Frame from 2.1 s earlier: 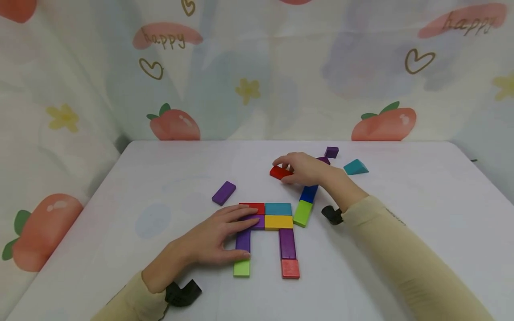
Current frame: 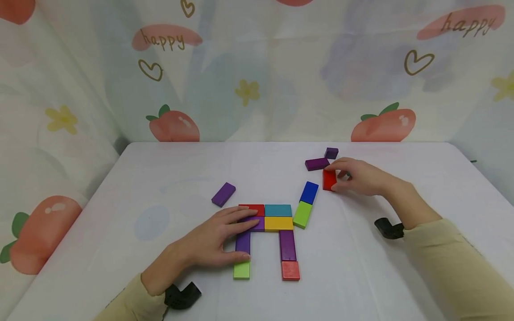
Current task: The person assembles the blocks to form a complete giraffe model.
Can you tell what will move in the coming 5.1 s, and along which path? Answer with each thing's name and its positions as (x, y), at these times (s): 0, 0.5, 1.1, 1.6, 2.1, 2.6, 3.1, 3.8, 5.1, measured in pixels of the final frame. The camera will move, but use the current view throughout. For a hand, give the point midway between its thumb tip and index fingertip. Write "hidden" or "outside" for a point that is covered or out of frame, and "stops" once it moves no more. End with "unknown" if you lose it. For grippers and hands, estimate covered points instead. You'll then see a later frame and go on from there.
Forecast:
red rectangular block: (329, 180) (318, 175) stops
plum purple rectangular block: (317, 164) (317, 164) (317, 164) (317, 164) (313, 160) (317, 158) (327, 159) stops
small purple square block: (331, 153) (331, 153) (331, 153) (331, 153) hidden hidden hidden hidden (344, 153)
right hand: (336, 180) (327, 172) (323, 173) (326, 169) (319, 161) (324, 159) (334, 160) (335, 156) (356, 149)

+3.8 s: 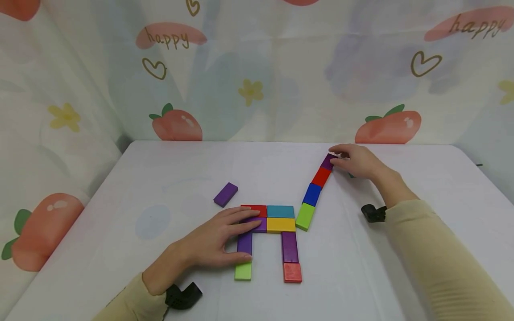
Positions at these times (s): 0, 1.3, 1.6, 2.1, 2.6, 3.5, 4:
small purple square block: hidden (348, 155) (347, 154) (338, 151) stops
right hand: (339, 157) (359, 151) (357, 154) (349, 151) (347, 151) (363, 167) (368, 162)

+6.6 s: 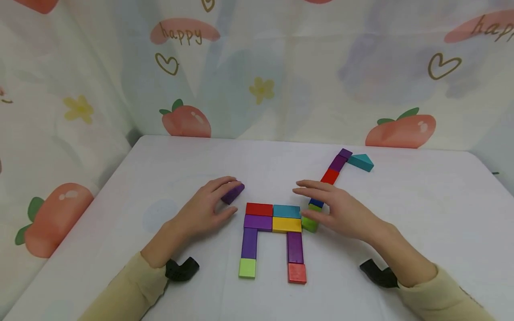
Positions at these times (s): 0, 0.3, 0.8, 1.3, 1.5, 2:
violet rectangular block: (233, 193) (233, 192) (232, 191) (229, 204) (232, 207) (232, 210)
left hand: (248, 197) (247, 193) (245, 193) (238, 207) (239, 211) (240, 214)
right hand: (308, 203) (296, 224) unknown

